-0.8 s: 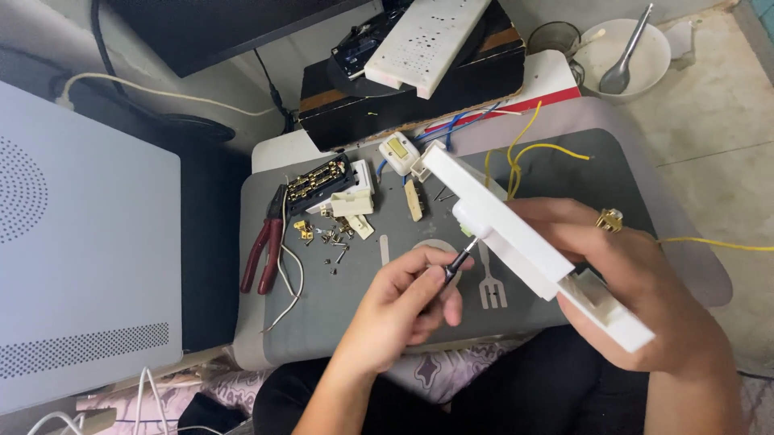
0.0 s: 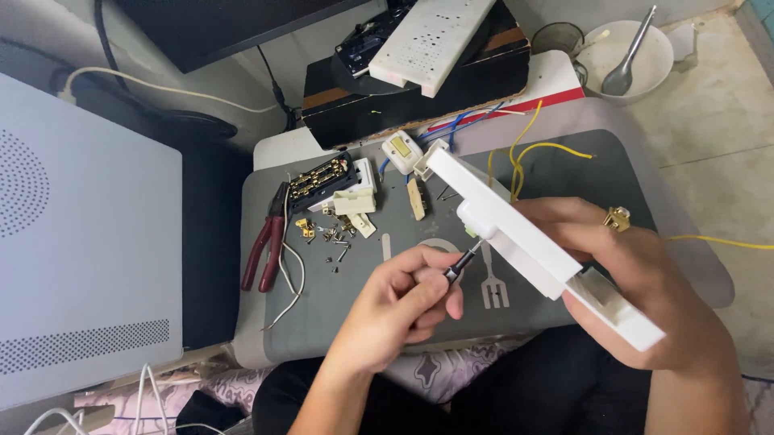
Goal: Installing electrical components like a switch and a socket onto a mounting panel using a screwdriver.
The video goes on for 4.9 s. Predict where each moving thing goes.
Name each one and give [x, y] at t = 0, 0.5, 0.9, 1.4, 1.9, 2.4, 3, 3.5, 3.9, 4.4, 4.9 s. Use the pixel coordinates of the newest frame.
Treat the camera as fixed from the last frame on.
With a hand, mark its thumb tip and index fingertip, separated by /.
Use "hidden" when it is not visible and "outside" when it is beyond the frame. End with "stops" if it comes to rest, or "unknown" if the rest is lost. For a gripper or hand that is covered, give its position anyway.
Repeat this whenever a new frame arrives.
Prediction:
white perforated mounting panel with switch and sockets: [539, 248] [544, 240] [542, 243] [535, 247] [530, 247] [568, 244] [541, 299] [532, 292] [523, 294] stops
small black screwdriver: [460, 265] [460, 260] [465, 260] [461, 261] [453, 262] [377, 246] [400, 261] [412, 286] [419, 296] [415, 291] [420, 287]
left hand: [443, 278]/[460, 266] [453, 278]/[459, 265] [454, 276]/[464, 263] [448, 268]/[464, 266] [454, 273]/[459, 249] [409, 257]/[401, 223] [437, 280]/[419, 268] [454, 334]/[437, 251] [452, 334]/[448, 266] stops
right hand: [561, 280]/[531, 229] [561, 280]/[536, 225] [562, 280]/[531, 224] [559, 283]/[526, 231] [555, 283]/[523, 227] [633, 241]/[619, 180] [606, 253]/[574, 211] [596, 242]/[557, 205] [579, 249]/[541, 209] stops

